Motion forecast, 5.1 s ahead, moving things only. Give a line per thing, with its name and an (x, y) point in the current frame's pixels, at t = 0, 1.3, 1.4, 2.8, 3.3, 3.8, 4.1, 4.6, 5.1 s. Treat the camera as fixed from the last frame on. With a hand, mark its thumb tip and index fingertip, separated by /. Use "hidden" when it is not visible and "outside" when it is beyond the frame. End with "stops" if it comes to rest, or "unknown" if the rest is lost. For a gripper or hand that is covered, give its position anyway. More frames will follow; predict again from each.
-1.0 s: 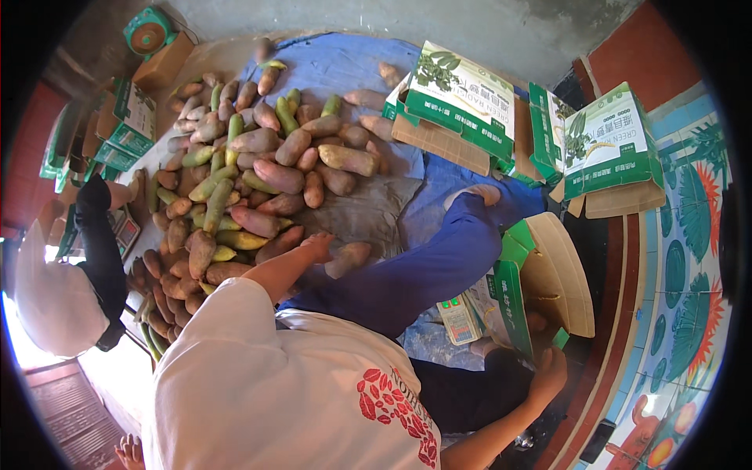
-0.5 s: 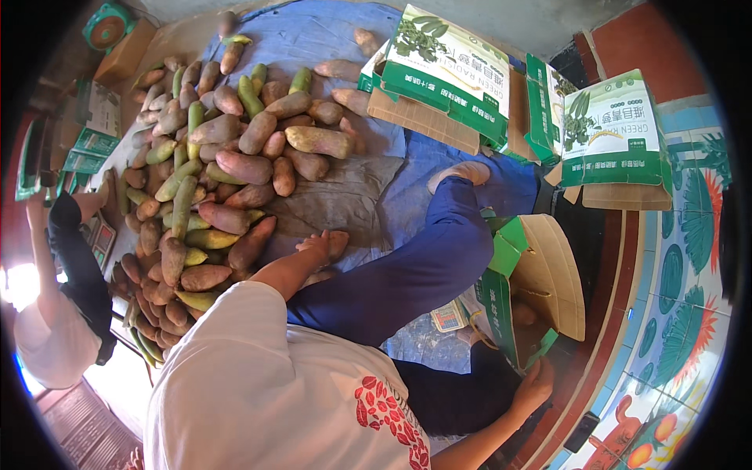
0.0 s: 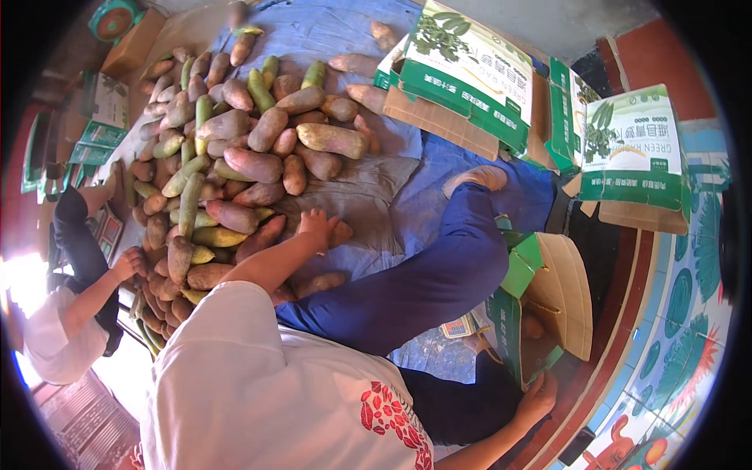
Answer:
left hand: (322, 253)/(334, 218) (380, 159)/(389, 154) (382, 153)/(391, 149) (459, 216)/(477, 196) (452, 223)/(475, 205) (443, 227)/(470, 209) unknown
right hand: (544, 375)/(548, 370) (459, 413)/(459, 414) (453, 419)/(454, 421) (510, 358)/(529, 364) (511, 365)/(527, 370) (520, 364)/(530, 365) (527, 360)/(534, 359) (579, 318)/(596, 312) (563, 313)/(568, 314)

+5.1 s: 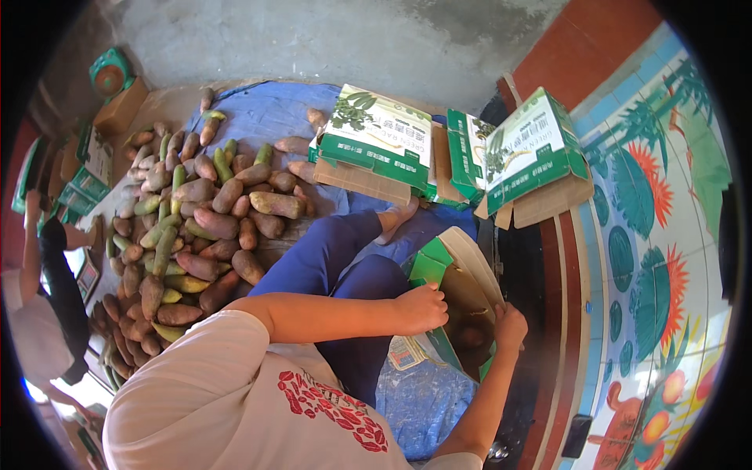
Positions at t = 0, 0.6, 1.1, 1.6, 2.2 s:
open green cardboard box filled with radishes: (461, 310) (446, 388) (387, 457) (381, 460) (381, 460)
left hand: (430, 321)/(430, 321) (420, 381)/(416, 378) (384, 435)/(382, 434) (440, 340)/(450, 335) (396, 230)/(404, 217)
right hand: (497, 309)/(505, 309) (488, 409)/(489, 417) outside outside outside

